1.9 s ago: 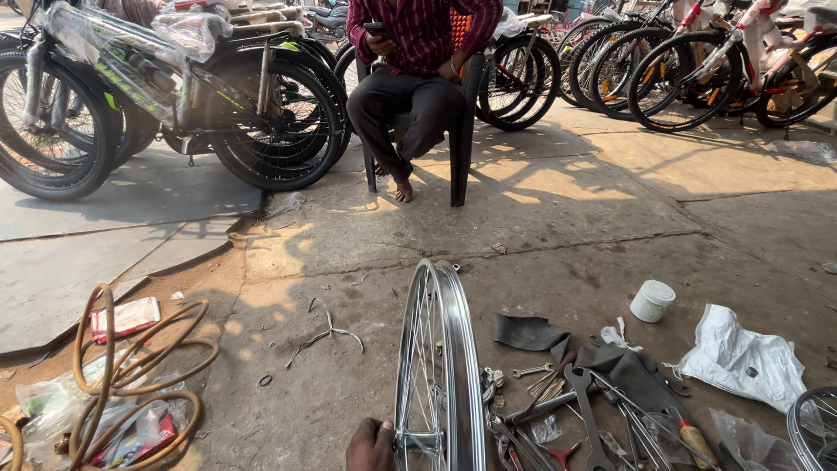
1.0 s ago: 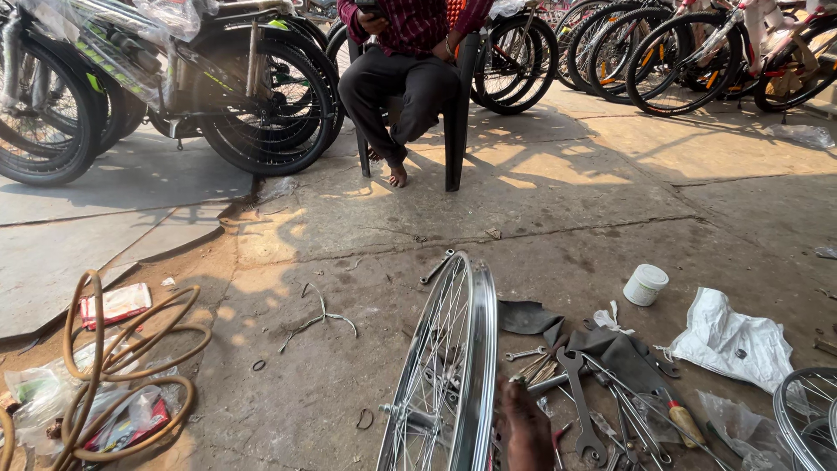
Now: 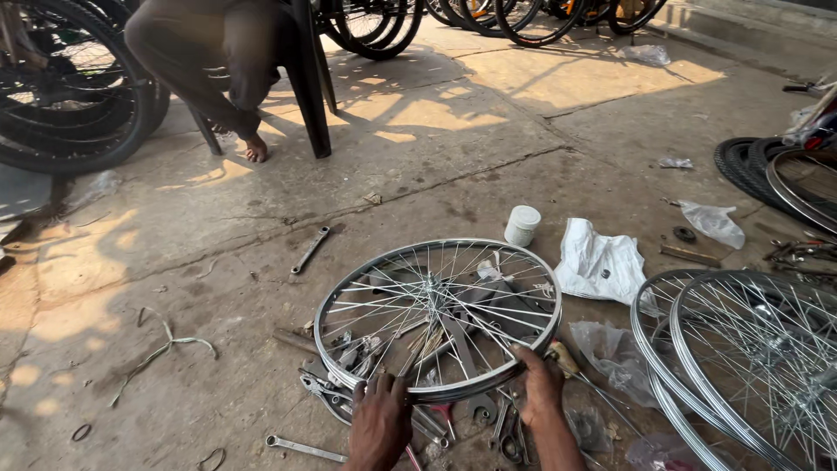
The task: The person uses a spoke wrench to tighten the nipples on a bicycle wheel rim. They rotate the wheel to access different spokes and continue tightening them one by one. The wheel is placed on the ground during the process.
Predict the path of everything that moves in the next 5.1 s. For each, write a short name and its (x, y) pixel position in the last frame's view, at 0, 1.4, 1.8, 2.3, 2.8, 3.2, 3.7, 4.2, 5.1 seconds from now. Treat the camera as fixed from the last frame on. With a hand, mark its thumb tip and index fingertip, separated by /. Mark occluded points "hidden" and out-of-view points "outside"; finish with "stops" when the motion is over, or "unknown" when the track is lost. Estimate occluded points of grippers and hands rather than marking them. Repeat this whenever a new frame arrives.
silver spoked bicycle wheel: (438, 314) (452, 302) stops
silver spoked bicycle wheel: (774, 360) outside (731, 340) outside outside outside outside outside outside
small ring-shaped spoke wrench: hidden hidden (757, 441) outside outside (391, 417) (347, 426) (279, 458) outside
left hand: (408, 408)/(403, 390) (468, 428)/(461, 419) (408, 408)/(426, 410) outside outside outside outside outside outside
right hand: (516, 345)/(522, 344) (824, 433)/outside outside/(729, 459) outside outside (398, 453)/(395, 419) (334, 444)/(347, 434) outside/(273, 470) outside

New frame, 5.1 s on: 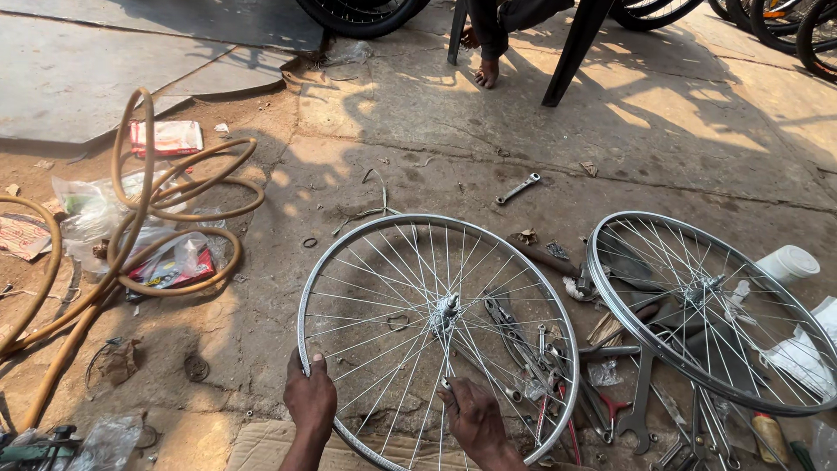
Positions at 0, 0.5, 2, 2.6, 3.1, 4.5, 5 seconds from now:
silver spoked bicycle wheel: (439, 338) (440, 337) (519, 410) (543, 394) (541, 398) (476, 351) (475, 339)
small ring-shaped spoke wrench: (447, 383) (434, 383) (544, 419) (441, 388) (455, 379) (389, 381) (385, 389)
left hand: (317, 356)/(298, 348) (301, 359)/(299, 353) (371, 369)/(371, 389) (375, 369)/(367, 359) (377, 363)/(373, 352) (342, 354)/(328, 348) (345, 344)/(331, 331)
right hand: (441, 391)/(449, 385) (430, 388)/(435, 381) (544, 439)/(549, 422) (438, 398)/(446, 397) (444, 402)/(452, 388) (388, 397)/(389, 385) (386, 409)/(382, 394)

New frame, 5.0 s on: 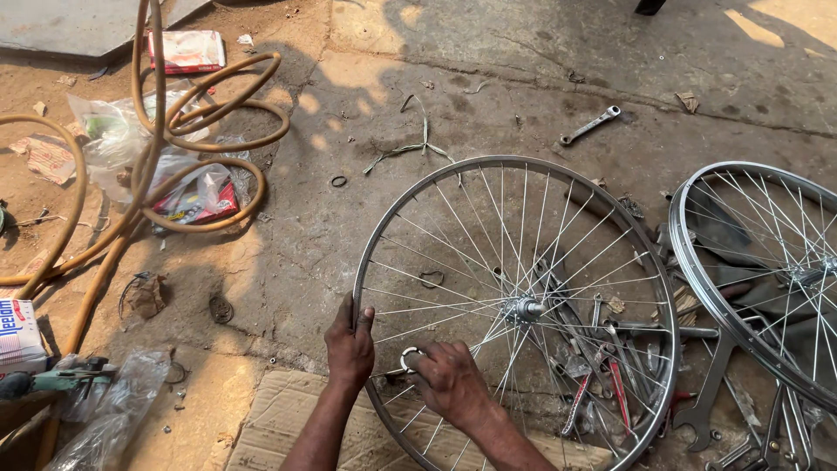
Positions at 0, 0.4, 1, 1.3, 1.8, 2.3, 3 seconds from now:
small ring-shaped spoke wrench: (411, 358) (412, 358) (407, 369) (411, 371) (420, 393) (405, 344) (385, 356)
left hand: (370, 304)/(355, 287) (356, 294)/(360, 282) (343, 298)/(361, 284) (355, 300)/(369, 285) (379, 337)/(361, 307) (368, 311)/(368, 300) (370, 308)/(371, 301)
right hand: (410, 379)/(407, 364) (411, 376)/(412, 360) (406, 388)/(407, 371) (409, 386)/(414, 372) (417, 411)/(417, 395) (403, 360)/(406, 347) (385, 358)/(386, 343)

